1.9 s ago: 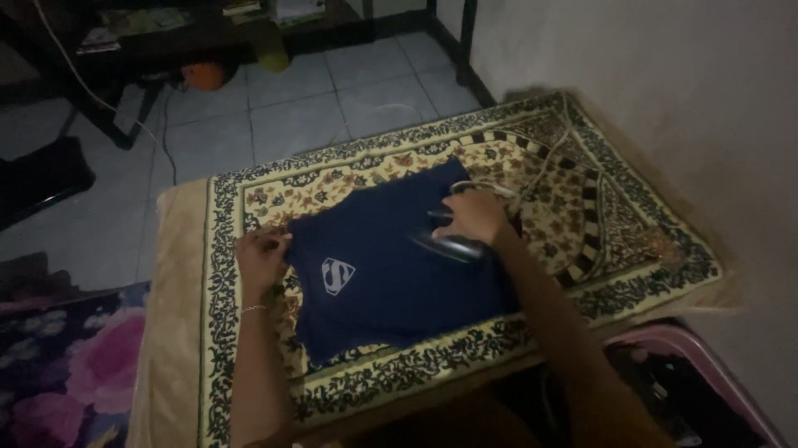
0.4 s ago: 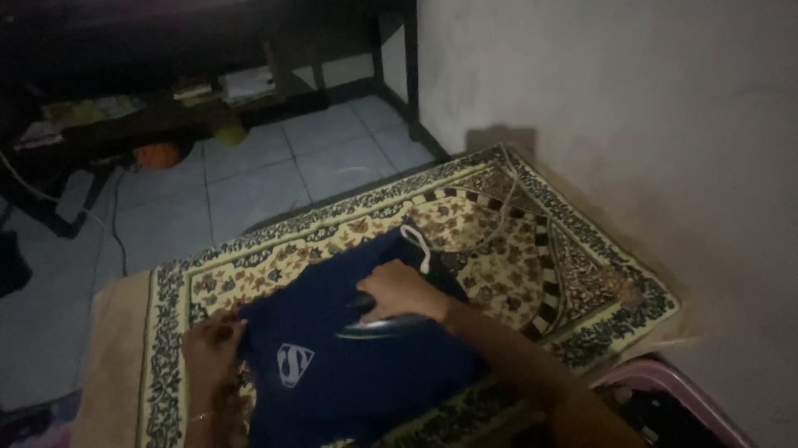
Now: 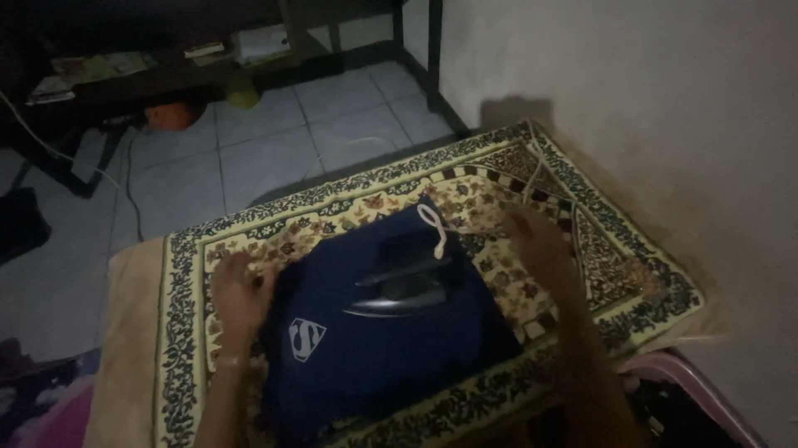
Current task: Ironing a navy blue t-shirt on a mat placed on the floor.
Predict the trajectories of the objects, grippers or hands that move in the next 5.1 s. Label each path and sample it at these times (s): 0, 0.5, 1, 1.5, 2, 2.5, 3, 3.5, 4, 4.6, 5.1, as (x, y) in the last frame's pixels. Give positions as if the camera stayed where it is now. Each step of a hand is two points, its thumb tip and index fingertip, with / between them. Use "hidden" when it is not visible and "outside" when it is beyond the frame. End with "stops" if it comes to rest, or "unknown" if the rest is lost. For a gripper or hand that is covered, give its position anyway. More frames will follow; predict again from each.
navy blue t-shirt with Superman logo: (380, 317) (375, 298) (421, 285) (436, 270) stops
black electric iron with white cord: (399, 289) (399, 289) (443, 256) (460, 245) (452, 255) (436, 227) (405, 240) (380, 253) (382, 250) (471, 237) (442, 299)
left hand: (275, 264)/(256, 257) (426, 191)/(424, 188) (460, 175)/(457, 162) (422, 160)/(415, 152) (326, 247)/(314, 246) (321, 251)/(312, 255) (318, 251)/(310, 257) (313, 252)/(304, 249) (315, 256)/(295, 248) (320, 254)/(305, 248) (319, 252)/(305, 245)
right hand: (490, 230)/(481, 217) (480, 294)/(499, 295) (539, 286)/(546, 281) (566, 266)/(580, 270) (445, 250)/(462, 217) (414, 229)/(439, 193) (379, 244)/(392, 211) (356, 266)/(365, 219) (350, 258)/(365, 215) (444, 237)/(481, 215) (430, 319)/(446, 283)

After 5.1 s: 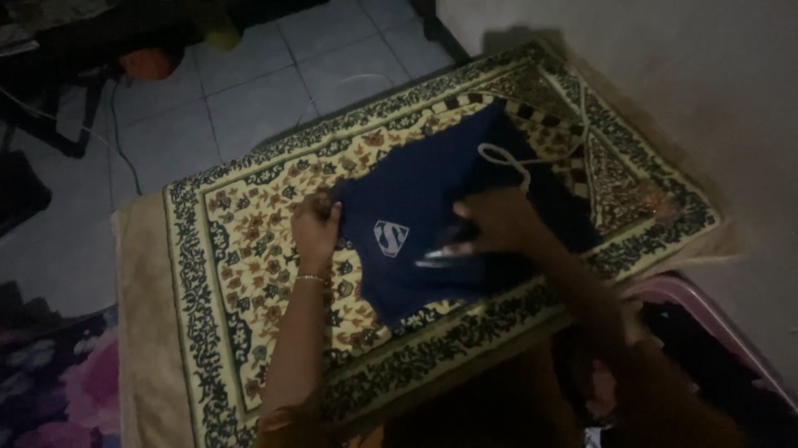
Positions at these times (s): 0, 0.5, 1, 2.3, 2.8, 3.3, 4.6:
black electric iron with white cord: (464, 243) (443, 247) (441, 255) (455, 253) (459, 246) (463, 238) (438, 261)
left hand: (338, 202)/(323, 196) (336, 200)/(324, 198) (333, 205)/(321, 202) (333, 193)/(317, 187) (345, 189)/(320, 181) (339, 192)/(313, 184) (359, 263)/(337, 270)
right hand: (456, 260)/(471, 224) (426, 260)/(438, 220) (424, 276)/(427, 229) (431, 239)/(436, 225) unknown

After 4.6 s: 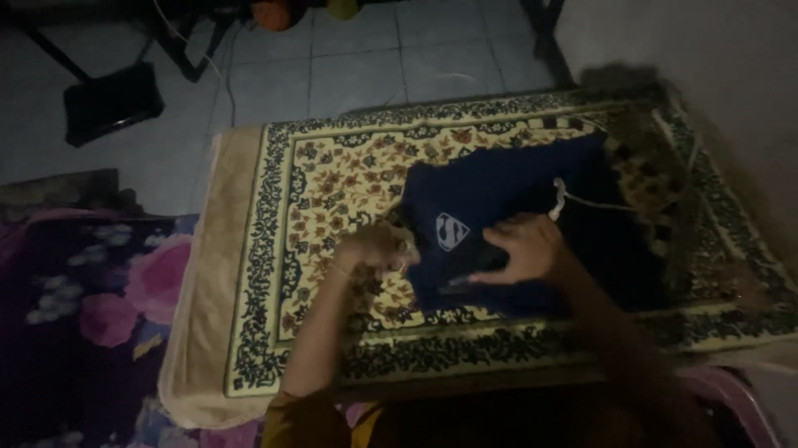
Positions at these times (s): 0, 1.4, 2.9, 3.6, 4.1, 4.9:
black electric iron with white cord: (489, 270) (572, 275) (488, 193) (599, 223) (567, 231) (568, 226)
left hand: (417, 246)/(393, 247) (422, 209)/(413, 177) (404, 199)/(407, 177) stops
right hand: (476, 278)/(492, 230) (544, 288)/(556, 249) (452, 188)/(485, 169) (557, 202)/(604, 189) (524, 213)/(566, 210) (528, 202)/(564, 212)

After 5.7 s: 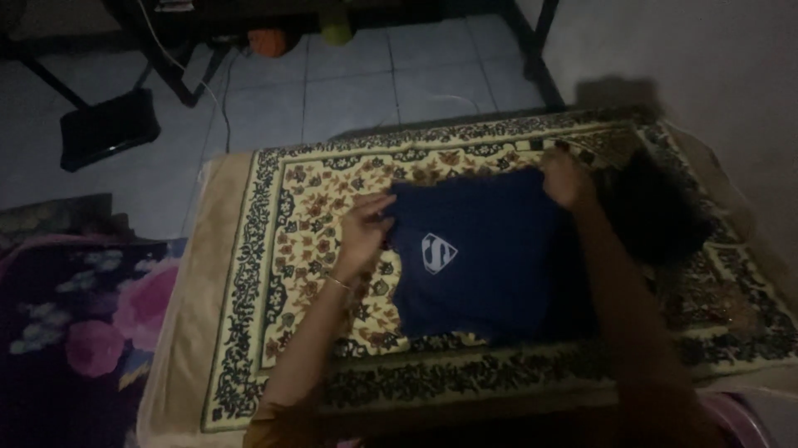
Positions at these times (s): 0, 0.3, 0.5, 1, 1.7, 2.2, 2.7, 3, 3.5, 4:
navy blue t-shirt with Superman logo: (499, 258) (470, 239) (467, 239) (469, 253) (462, 252) stops
black electric iron with white cord: (653, 209) (653, 209) (653, 209) (653, 209) (653, 209) (649, 193) (497, 281) (491, 230) (481, 245) (475, 245)
left hand: (387, 221)/(392, 196) (358, 219)/(340, 188) (391, 302)/(374, 255) (374, 329)/(369, 305) (388, 262)/(399, 242) (356, 202)/(352, 199) (355, 200)/(349, 205) (355, 202)/(353, 204) (351, 203)/(347, 209) (348, 205)/(344, 207)
right hand: (546, 176)/(543, 165) (539, 168)/(535, 146) (581, 224)/(586, 222) (582, 285)/(589, 262) (615, 205)/(626, 207) (622, 174)/(644, 168) (496, 278)/(509, 243) (479, 227)/(495, 193) (472, 247)/(490, 213) (464, 245)/(487, 214)

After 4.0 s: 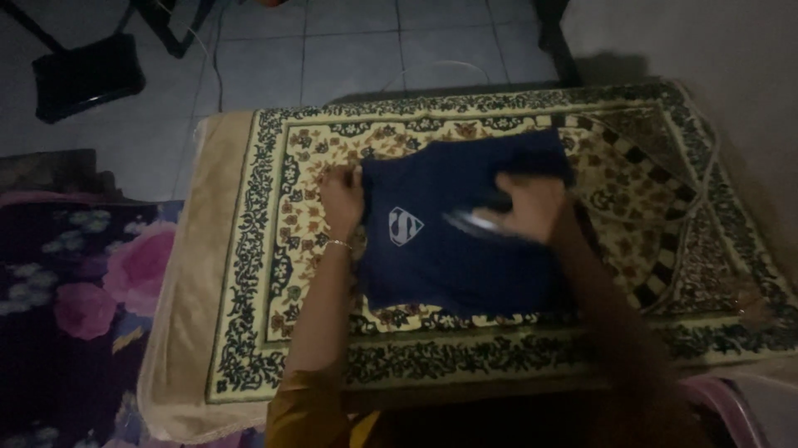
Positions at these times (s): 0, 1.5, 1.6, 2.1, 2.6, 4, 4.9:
black electric iron with white cord: (494, 217) (525, 264) (514, 269) (453, 263) (516, 209) (521, 188) (513, 270)
left hand: (356, 169)/(351, 171) (359, 166)/(352, 172) (361, 166)/(353, 169) (358, 165)/(352, 167) (356, 165)/(349, 171) (354, 169)/(347, 174) (430, 200)/(418, 168)
right hand: (477, 217)/(503, 186) (522, 276)/(542, 242) (504, 279)/(520, 240) (427, 267)/(453, 235) (492, 206)/(524, 174) (479, 167)/(524, 173) (493, 272)/(515, 237)

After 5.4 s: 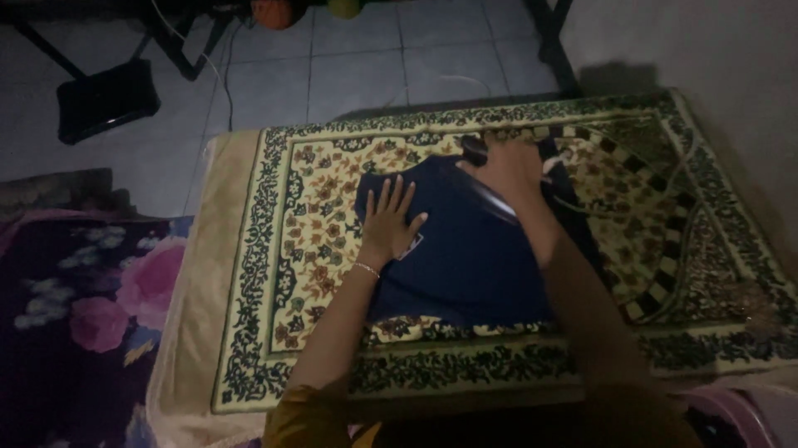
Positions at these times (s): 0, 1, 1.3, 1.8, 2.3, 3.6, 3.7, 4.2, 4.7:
black electric iron with white cord: (494, 184) (547, 202) (549, 174) (565, 251) (549, 183) (439, 285) (468, 292) (520, 309) (411, 269)
left hand: (426, 216)/(411, 182) (485, 252)/(477, 211) (488, 265)/(485, 225) (491, 268)/(486, 227) (490, 268)/(484, 228) (369, 321)/(364, 310) (374, 315)/(364, 310) (367, 322)/(357, 316) (370, 319)/(357, 321)
right hand: (458, 174)/(494, 159) (504, 180)/(548, 170) (512, 157)/(554, 163) (531, 240)/(570, 239) (510, 162)/(550, 156) (415, 295)/(439, 255) (444, 305)/(468, 265) (498, 321)/(520, 289) (394, 282)/(409, 240)

